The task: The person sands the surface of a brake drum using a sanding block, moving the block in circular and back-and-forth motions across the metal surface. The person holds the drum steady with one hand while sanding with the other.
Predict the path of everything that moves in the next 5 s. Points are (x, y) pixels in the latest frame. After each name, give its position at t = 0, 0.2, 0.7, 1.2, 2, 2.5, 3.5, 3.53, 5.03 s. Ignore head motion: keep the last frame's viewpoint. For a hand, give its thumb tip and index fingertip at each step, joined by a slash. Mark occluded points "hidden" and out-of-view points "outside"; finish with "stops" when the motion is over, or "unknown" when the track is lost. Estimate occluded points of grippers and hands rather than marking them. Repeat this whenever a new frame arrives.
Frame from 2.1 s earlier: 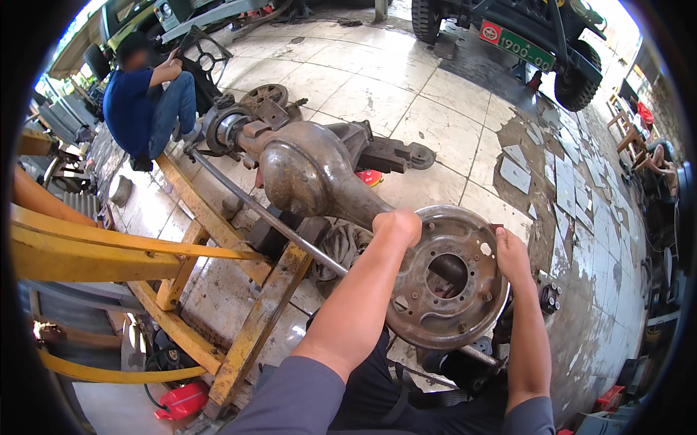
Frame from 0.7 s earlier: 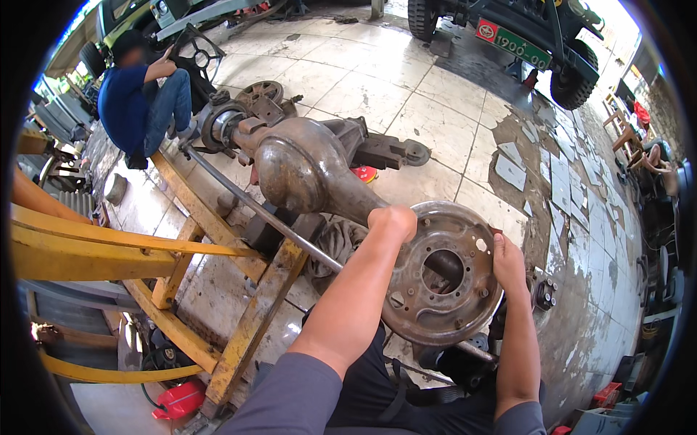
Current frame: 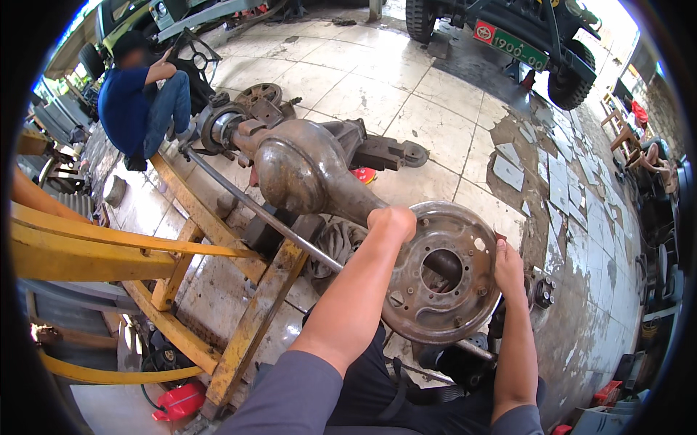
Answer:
round metal brake drum plate: (441, 272) (442, 272) (440, 271) (442, 273) (438, 272) (434, 272) stops
reddish-brown sandpaper piece: (500, 238) (502, 242) (503, 243) (506, 249) (505, 254) (501, 254) (497, 258) (498, 258) (497, 239)
left hand: (398, 235)/(399, 233) (397, 237)/(399, 234) (399, 236)/(401, 232) (399, 235)/(400, 231) (396, 235)/(397, 231) (387, 231)/(388, 227) (379, 234)/(379, 231) (380, 233)/(380, 230) (386, 226)/(384, 225)
right hand: (502, 241)/(499, 247) (505, 245)/(499, 251) (505, 245)/(501, 252) (509, 251)/(504, 256) (506, 258)/(500, 265) (503, 256)/(496, 264) (498, 263)/(491, 269) (499, 263)/(491, 269) (499, 244)/(493, 247)

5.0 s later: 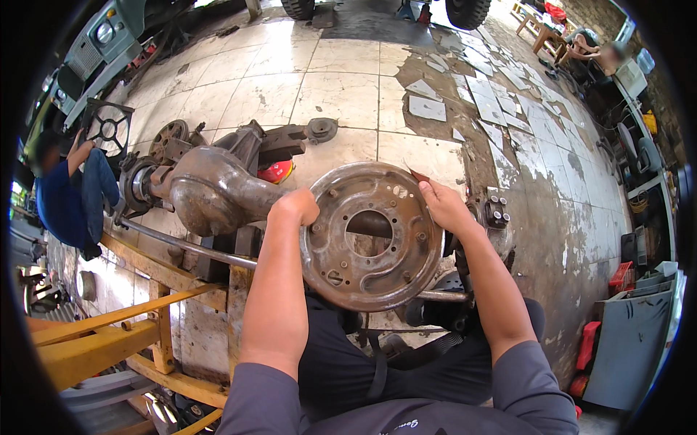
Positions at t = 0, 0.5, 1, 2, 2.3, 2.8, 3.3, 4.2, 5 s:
round metal brake drum plate: (369, 234) (371, 234) (377, 234) (366, 232) (370, 233) (368, 236) (365, 233) (370, 203) (352, 216)
reddish-brown sandpaper piece: (420, 177) (414, 171) (419, 168) (427, 179) (431, 178) (477, 217) (383, 320) (439, 234) (448, 222)
left hand: (306, 210)/(306, 209) (306, 211)/(307, 210) (312, 213)/(314, 210) (241, 274)/(245, 275) (280, 299)/(275, 294) (267, 295)/(268, 294) (340, 163)/(331, 158) (301, 176)/(298, 189) (287, 214)/(283, 225)
right hand: (423, 182)/(422, 187) (418, 174)/(420, 182) (424, 172)/(425, 182) (429, 183)/(430, 190) (433, 184)/(436, 192) (496, 212)/(482, 214) (401, 305)/(383, 303) (455, 213)/(438, 218) (466, 202)/(449, 205)

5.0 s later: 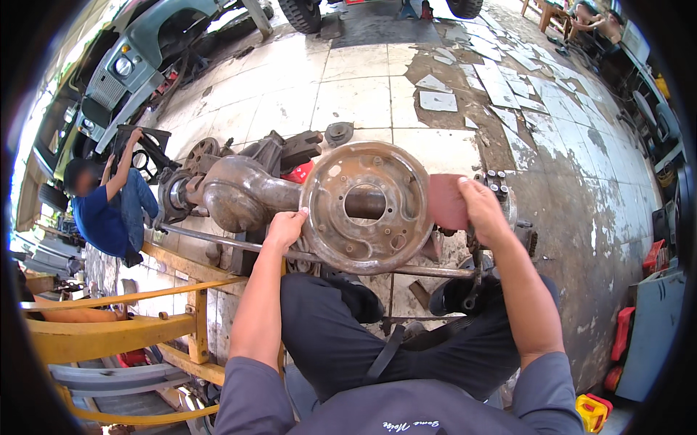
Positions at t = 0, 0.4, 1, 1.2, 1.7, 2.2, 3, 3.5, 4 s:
reddish-brown sandpaper piece: (448, 201) (480, 197) (437, 203) (438, 216) (439, 221) (441, 200) (436, 205) (431, 193) (433, 176)
left hand: (306, 208)/(304, 219) (309, 210)/(308, 225) (308, 179)/(291, 175) (323, 177)/(301, 166) (329, 180)/(312, 177) (330, 185)/(308, 178) (323, 188)/(303, 181) (328, 189)/(305, 181) (334, 188)/(318, 195)
right hand: (462, 179)/(448, 185) (499, 177)/(484, 176) (447, 221)/(439, 200) (447, 238)/(426, 215) (447, 241)/(428, 211) (449, 238)/(429, 205) (443, 235)/(425, 204) (422, 220)/(424, 189) (409, 208)/(426, 174)

